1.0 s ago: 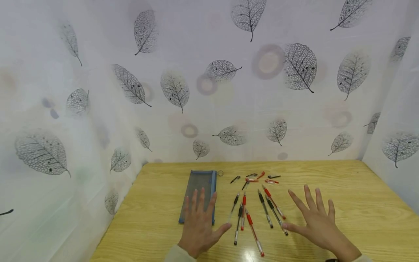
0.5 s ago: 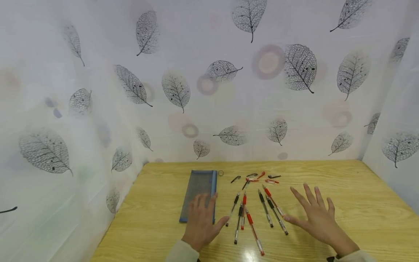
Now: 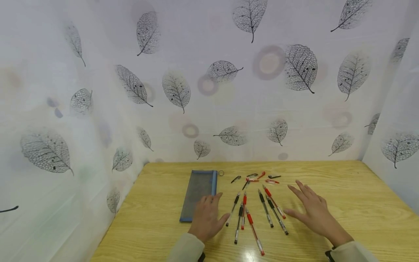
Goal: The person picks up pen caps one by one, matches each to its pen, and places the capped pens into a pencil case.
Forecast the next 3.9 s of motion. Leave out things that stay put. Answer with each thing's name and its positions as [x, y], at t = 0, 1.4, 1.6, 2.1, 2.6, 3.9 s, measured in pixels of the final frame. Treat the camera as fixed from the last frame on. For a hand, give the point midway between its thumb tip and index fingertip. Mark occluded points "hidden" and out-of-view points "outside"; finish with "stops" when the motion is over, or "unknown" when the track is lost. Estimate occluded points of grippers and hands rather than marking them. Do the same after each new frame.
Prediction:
left hand: [225, 204] [231, 214] stops
right hand: [287, 198] [269, 183] [267, 182] [262, 180] [257, 179] [248, 187]

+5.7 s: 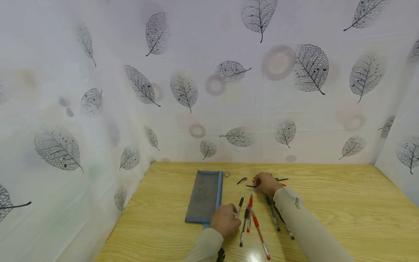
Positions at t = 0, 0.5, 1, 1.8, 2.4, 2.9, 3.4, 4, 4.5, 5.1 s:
black pen cap: [253, 186] [252, 184] [251, 184] [247, 189] [248, 191] [247, 194] [246, 197] [243, 194] [240, 197] [237, 200]
left hand: [238, 218] [238, 218] [237, 217] [238, 215] [245, 215] [245, 217] [246, 221] [245, 217] [241, 218] [238, 220]
right hand: [255, 189] [254, 187] [253, 185] [249, 185] [248, 186] [246, 188] [245, 191] [243, 188] [241, 190] [237, 195]

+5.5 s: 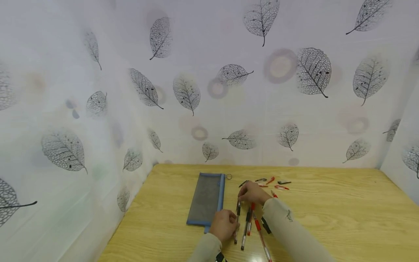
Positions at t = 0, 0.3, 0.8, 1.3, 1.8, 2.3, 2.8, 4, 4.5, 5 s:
black gel pen: [237, 221] [239, 224] [238, 224] [239, 218] [238, 213] [235, 210] stops
left hand: [238, 224] [237, 222] [245, 221] [248, 224] [247, 224] [247, 226] [248, 224] [249, 221] stops
right hand: [238, 200] [238, 201] [241, 195] [260, 179] [274, 177] [280, 177] [284, 177] [282, 181] stops

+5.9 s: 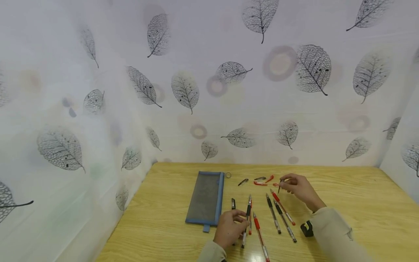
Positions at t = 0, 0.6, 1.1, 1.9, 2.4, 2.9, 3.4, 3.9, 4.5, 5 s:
black pen cap: [280, 186] [266, 190] [253, 195] [249, 200] [248, 205] [248, 206] [248, 206] [246, 201] [243, 202] [241, 204]
left hand: [250, 220] [251, 220] [251, 220] [250, 217] [251, 221] [251, 222] [251, 222] [247, 219] [243, 218] [240, 216]
right hand: [280, 182] [266, 186] [255, 190] [249, 195] [248, 199] [247, 201] [247, 201] [245, 196] [241, 199] [240, 201]

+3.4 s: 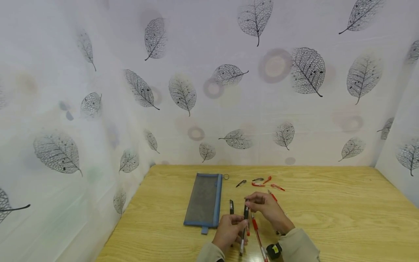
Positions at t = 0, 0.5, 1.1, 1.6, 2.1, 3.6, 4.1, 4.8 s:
black gel pen: [244, 229] [242, 223] [240, 222] [238, 224] [232, 222] [232, 203] stops
black pen cap: [246, 207] [244, 202] [241, 203] [239, 206] [233, 204] stops
left hand: [249, 222] [245, 220] [241, 219] [238, 218] [238, 216] [247, 212] [249, 214] [250, 216]
right hand: [245, 202] [243, 196] [239, 200] [238, 202] [238, 201] [268, 184] [273, 182] [277, 182]

